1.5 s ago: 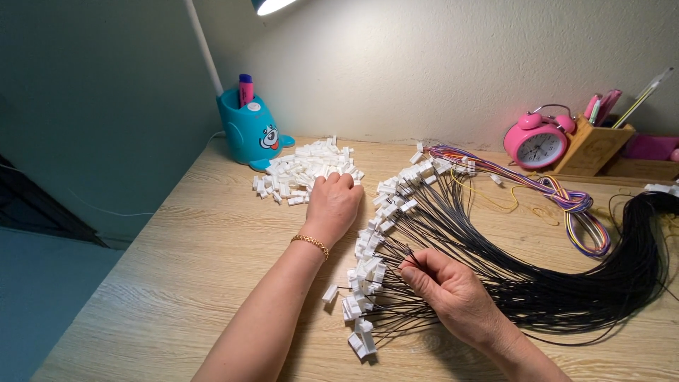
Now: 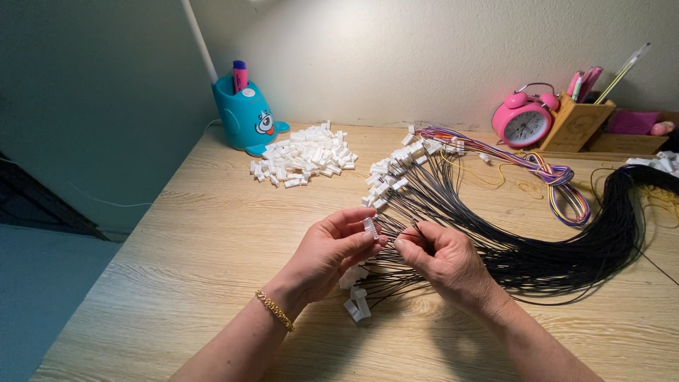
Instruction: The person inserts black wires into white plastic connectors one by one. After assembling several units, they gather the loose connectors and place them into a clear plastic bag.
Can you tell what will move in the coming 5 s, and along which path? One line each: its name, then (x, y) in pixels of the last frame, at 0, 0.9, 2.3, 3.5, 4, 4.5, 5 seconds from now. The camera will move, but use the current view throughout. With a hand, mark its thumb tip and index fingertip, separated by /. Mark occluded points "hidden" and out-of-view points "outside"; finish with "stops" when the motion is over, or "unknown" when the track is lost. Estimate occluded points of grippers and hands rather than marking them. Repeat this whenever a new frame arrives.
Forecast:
small bunch of black wires: (418, 230) (416, 232) (406, 239) (410, 228) (404, 229) (413, 231) (425, 224)
left hand: (375, 236)/(375, 211) (380, 242)/(381, 213) (384, 245)/(386, 221) (383, 241)/(383, 244) (298, 175)/(302, 169) (316, 164)/(320, 167) (357, 202)/(368, 195)
right hand: (397, 243)/(398, 248) (399, 247)/(402, 250) (396, 247)/(393, 251) (397, 243)/(397, 251) (409, 233)/(400, 235) (396, 247)/(399, 246) (402, 234)/(399, 240)

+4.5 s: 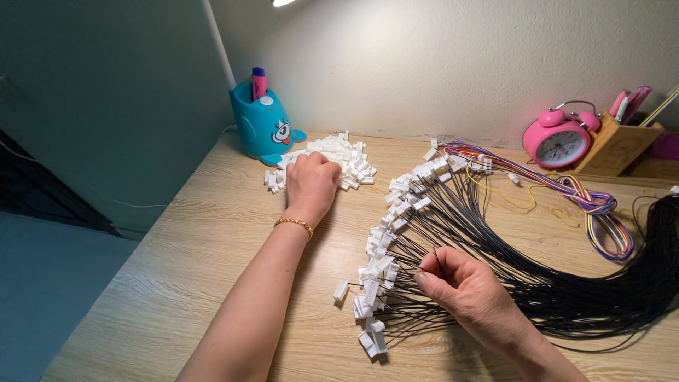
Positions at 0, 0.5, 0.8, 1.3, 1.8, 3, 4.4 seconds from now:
small bunch of black wires: (437, 260) (452, 255) (457, 255) (463, 256) (459, 260) (448, 272) (445, 283)
white plastic connector: hidden (385, 231) (393, 250) (399, 258) (402, 254) (404, 258) (406, 262)
left hand: (333, 177)/(337, 180) (380, 228)/(392, 220) (392, 259)/(400, 239) (402, 267)/(401, 254) (401, 263)/(400, 251) (399, 268)/(406, 243) (405, 272)/(408, 249)
right hand: (418, 276)/(421, 275) (427, 264)/(423, 270) (431, 265)/(429, 270) (431, 272)/(429, 267) (421, 278)/(427, 273) (424, 281)/(427, 273) (427, 282)/(431, 291)

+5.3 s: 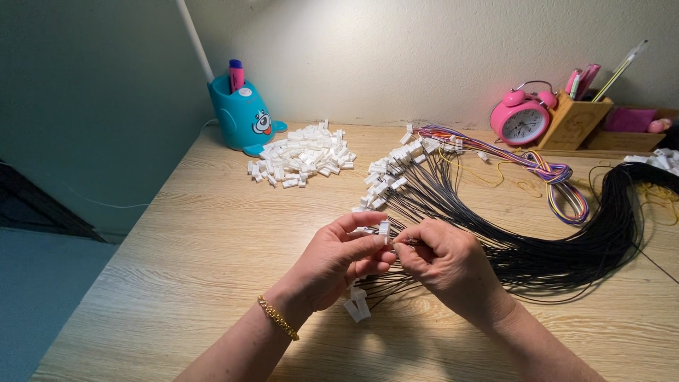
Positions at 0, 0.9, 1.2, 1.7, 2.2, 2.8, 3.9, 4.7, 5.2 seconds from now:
small bunch of black wires: (412, 243) (444, 219) (437, 229) (427, 239) (415, 246) (410, 246) (420, 217) (414, 222) (399, 232)
white plastic connector: hidden hidden hidden hidden hidden hidden hidden (358, 202) (383, 237)
left hand: (384, 242)/(385, 220) (371, 230)/(376, 209) (375, 232)/(383, 208) (377, 243)/(387, 213) (383, 243)/(391, 218) (383, 244)/(391, 222) (309, 169)/(306, 156) (361, 210)/(360, 198) (387, 242)/(385, 232)
right hand: (401, 245)/(401, 250) (416, 230)/(415, 230) (405, 231)/(405, 230) (404, 242)/(404, 248) (402, 248)/(399, 254) (400, 249)/(401, 254) (412, 229)/(404, 222) (409, 232)/(400, 225) (398, 245)/(394, 238)

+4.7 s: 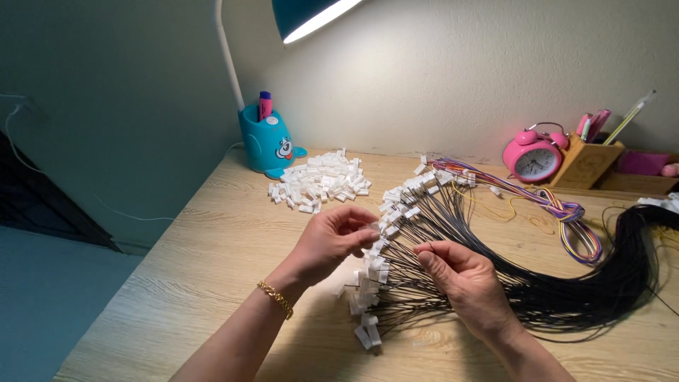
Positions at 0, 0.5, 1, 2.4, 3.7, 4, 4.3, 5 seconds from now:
small bunch of black wires: (428, 249) (412, 258) (421, 254) (421, 256) (423, 262) stops
white plastic connector: (375, 227) (397, 262) (398, 255) (384, 249) (390, 258) stops
left hand: (378, 235)/(377, 224) (401, 267)/(399, 258) (388, 255)/(405, 245) (379, 246)/(389, 247) (385, 252)/(396, 247) (387, 255)/(398, 249) (391, 258)/(400, 253) (392, 257)/(399, 253)
right hand: (422, 259)/(413, 252) (411, 271)/(407, 264) (414, 267)/(406, 260) (413, 267)/(410, 264) (409, 269)/(407, 278) (409, 272)/(409, 282) (408, 273)/(410, 283) (414, 271)/(410, 276)

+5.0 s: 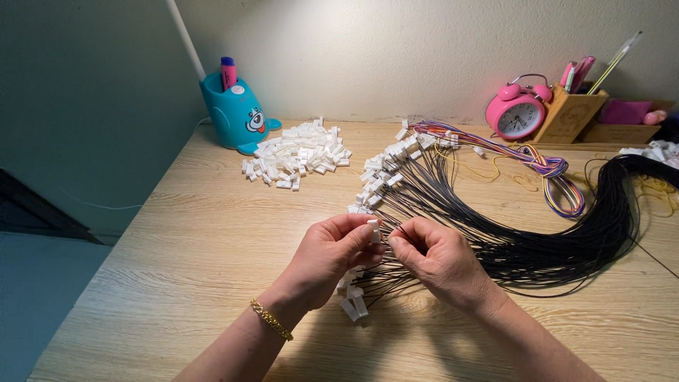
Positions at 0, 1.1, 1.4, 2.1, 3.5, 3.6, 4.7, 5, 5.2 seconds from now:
small bunch of black wires: (403, 231) (399, 234) (397, 225) (407, 217) (396, 227) (395, 229) (396, 231) (406, 222) (405, 223)
left hand: (373, 227)/(381, 222) (379, 228)/(382, 228) (370, 236)/(376, 232) (308, 187)/(293, 191) (387, 229)/(391, 226) (390, 230)/(390, 230) (376, 227)/(384, 215) (375, 227)/(385, 215) (385, 231)/(389, 219)
right hand: (396, 240)/(392, 245) (389, 244)/(393, 251) (396, 237)/(384, 237) (403, 224)/(402, 231) (397, 234)/(386, 232) (396, 235)/(384, 233) (391, 234)/(391, 230) (404, 224)/(399, 229) (401, 223)/(396, 230)

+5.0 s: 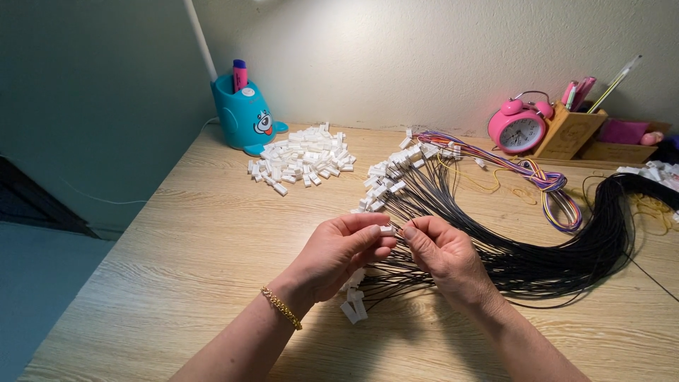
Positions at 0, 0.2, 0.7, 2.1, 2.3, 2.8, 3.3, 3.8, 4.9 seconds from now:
small bunch of black wires: (408, 226) (407, 227) (409, 225) (407, 227) (403, 231) (401, 240) (401, 240) (402, 231) (407, 248)
white plastic connector: (386, 230) (391, 234) (391, 227) (387, 243) (388, 241) (375, 234) (376, 234) (371, 230) (379, 238)
left hand: (378, 229)/(388, 218) (388, 233)/(392, 222) (390, 231)/(392, 216) (385, 246)/(389, 218) (387, 237)/(383, 212) (373, 229)/(376, 206) (374, 229)/(377, 205) (370, 225)/(374, 203) (378, 234)/(383, 208)
right hand: (406, 227)/(401, 233) (403, 227)/(398, 234) (406, 226)/(400, 232) (404, 231)/(398, 239) (398, 234)/(394, 242) (400, 242)/(397, 250) (399, 244)/(400, 255) (394, 239)/(395, 242) (397, 254)/(401, 264)

